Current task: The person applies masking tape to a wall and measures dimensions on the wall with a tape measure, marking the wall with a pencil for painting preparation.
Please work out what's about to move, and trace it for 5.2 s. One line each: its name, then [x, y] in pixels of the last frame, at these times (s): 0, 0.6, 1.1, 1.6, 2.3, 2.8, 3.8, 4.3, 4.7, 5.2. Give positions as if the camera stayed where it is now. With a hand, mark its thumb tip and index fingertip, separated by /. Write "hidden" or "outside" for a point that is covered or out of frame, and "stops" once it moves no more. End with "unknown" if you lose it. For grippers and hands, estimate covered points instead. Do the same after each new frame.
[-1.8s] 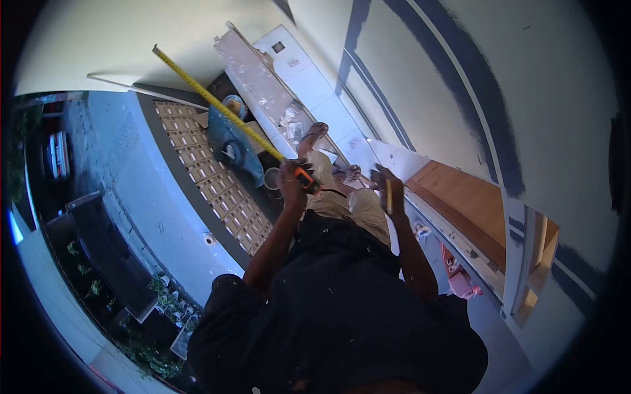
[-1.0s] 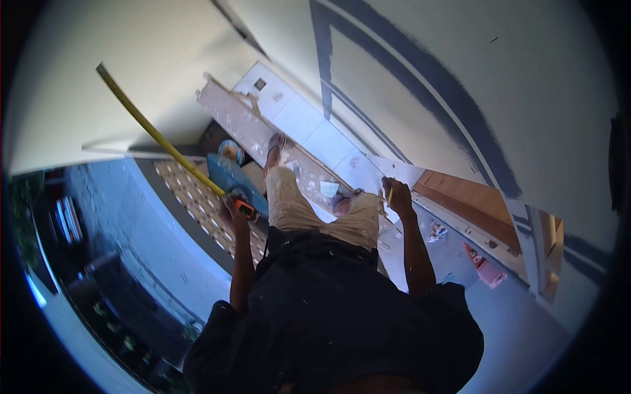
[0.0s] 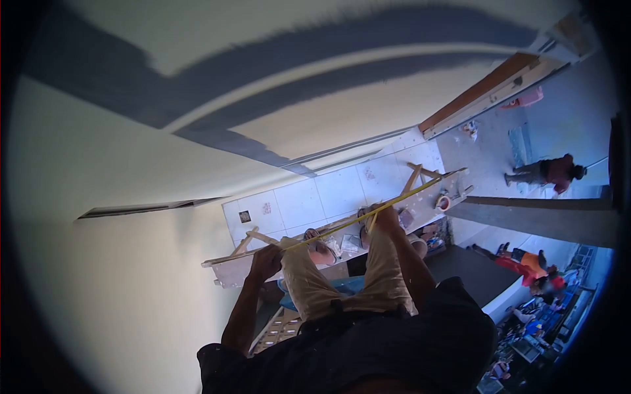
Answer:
orange and black tape measure: [276, 253] [388, 194] [399, 205] [422, 207] [422, 211] [422, 211] [422, 211] [422, 211] [422, 211] hidden
yellow pencil: [373, 223] [397, 202] [408, 214] [426, 209] [432, 205] [432, 205] [432, 205] [432, 205] hidden hidden
masking tape roll with red core: [444, 203] [444, 203] [444, 203] [444, 203] [444, 201] [454, 206] [414, 177] [424, 181] [397, 184] [372, 184]
left hand: [280, 253]/[280, 253] [392, 188]/[391, 190] [409, 188]/[409, 190] [371, 183]/[368, 182] [362, 186]/[359, 186] [376, 185]/[376, 183] [405, 179]/[406, 179] [375, 186]/[373, 183] [396, 178]/[405, 174] [371, 180]/[374, 175]
right hand: [371, 215]/[372, 213] [386, 201]/[385, 188] [394, 208]/[396, 203] [419, 210]/[430, 210] [441, 198]/[444, 199] [453, 206]/[453, 205] [414, 183]/[412, 182] [426, 187]/[423, 183] [406, 176]/[398, 176] [376, 161]/[369, 166]

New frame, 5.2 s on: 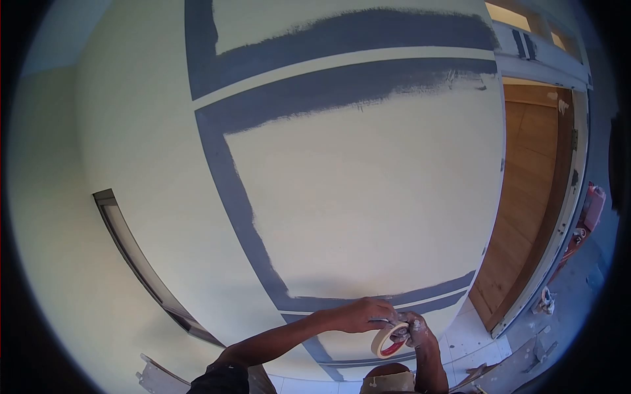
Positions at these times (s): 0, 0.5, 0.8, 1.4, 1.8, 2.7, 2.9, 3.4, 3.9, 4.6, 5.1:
masking tape roll with red core: [390, 340] [361, 327] [351, 320] [329, 245] [286, 13] outside outside outside outside outside outside
left hand: [386, 326]/[394, 320] [371, 304]/[369, 297] [356, 293]/[354, 288] [329, 191]/[327, 187] [289, 3]/[294, 15] outside outside outside stops
right hand: [405, 315]/[394, 323] [386, 304]/[372, 305] [373, 303]/[367, 299] [320, 287]/[374, 236] [305, 6]/[328, 54] outside outside outside outside outside outside

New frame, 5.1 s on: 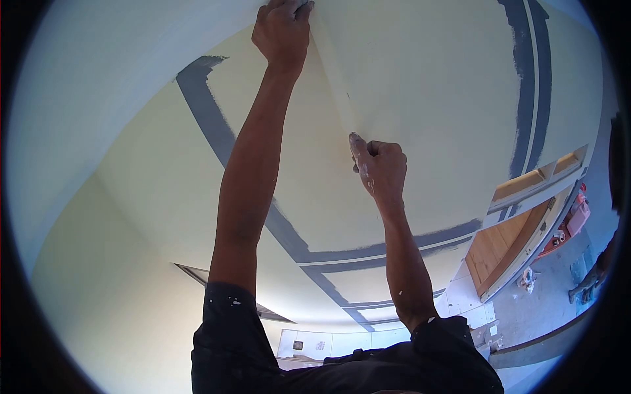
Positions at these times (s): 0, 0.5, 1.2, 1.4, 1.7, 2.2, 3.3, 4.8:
left hand: [310, 4]/[301, 3] [310, 5]/[300, 3] [307, 3]/[296, 1] [309, 4]/[299, 2] [310, 5]/[300, 3] [310, 3]/[303, 1] [315, 13]/[313, 8] unknown

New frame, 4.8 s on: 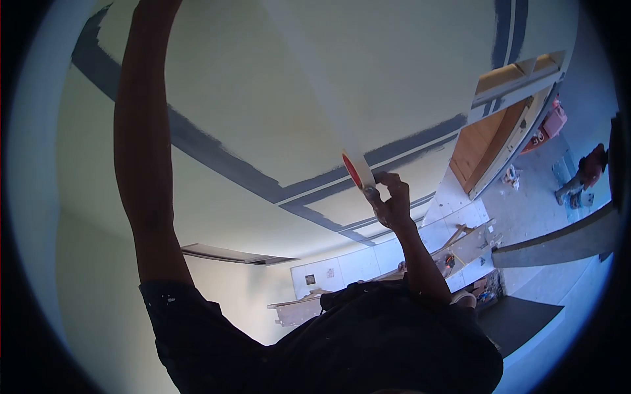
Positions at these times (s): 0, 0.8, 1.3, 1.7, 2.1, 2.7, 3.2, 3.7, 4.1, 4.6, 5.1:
masking tape roll with red core: hidden [376, 214] [385, 230] [378, 215] [380, 201] [378, 202] [375, 196] [370, 191] stops

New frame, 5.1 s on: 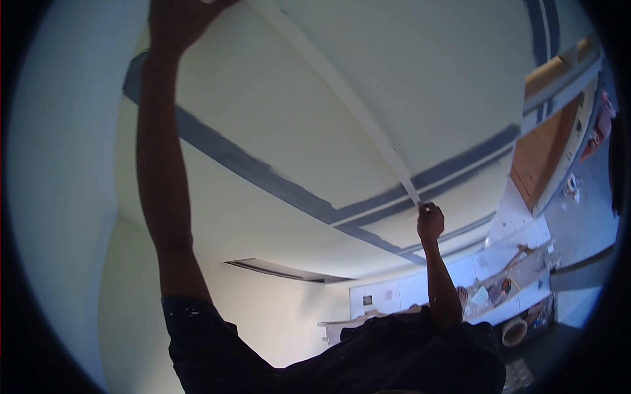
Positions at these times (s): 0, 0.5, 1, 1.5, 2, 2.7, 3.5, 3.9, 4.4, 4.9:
left hand: outside outside [257, 1]/outside [263, 2]/outside [265, 3]/outside [258, 4]/outside [254, 3]/outside unknown

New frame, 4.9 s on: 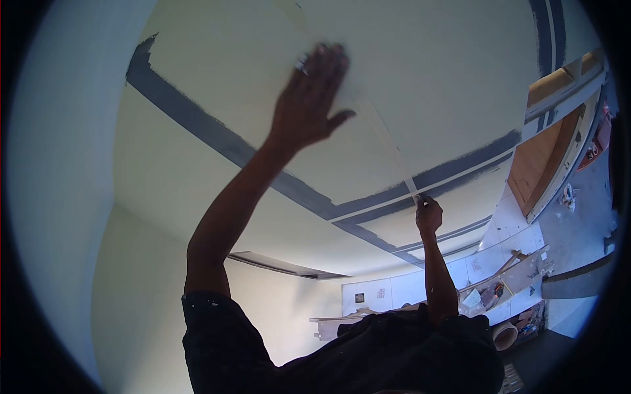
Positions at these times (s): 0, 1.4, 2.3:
masking tape roll with red core: [421, 204] [422, 207] [427, 218]
left hand: [351, 112]/[345, 59] [400, 210]/[413, 186] [398, 210]/[414, 187]
right hand: [419, 197]/[421, 198] [420, 199]/[421, 204] [423, 232]/[433, 215]

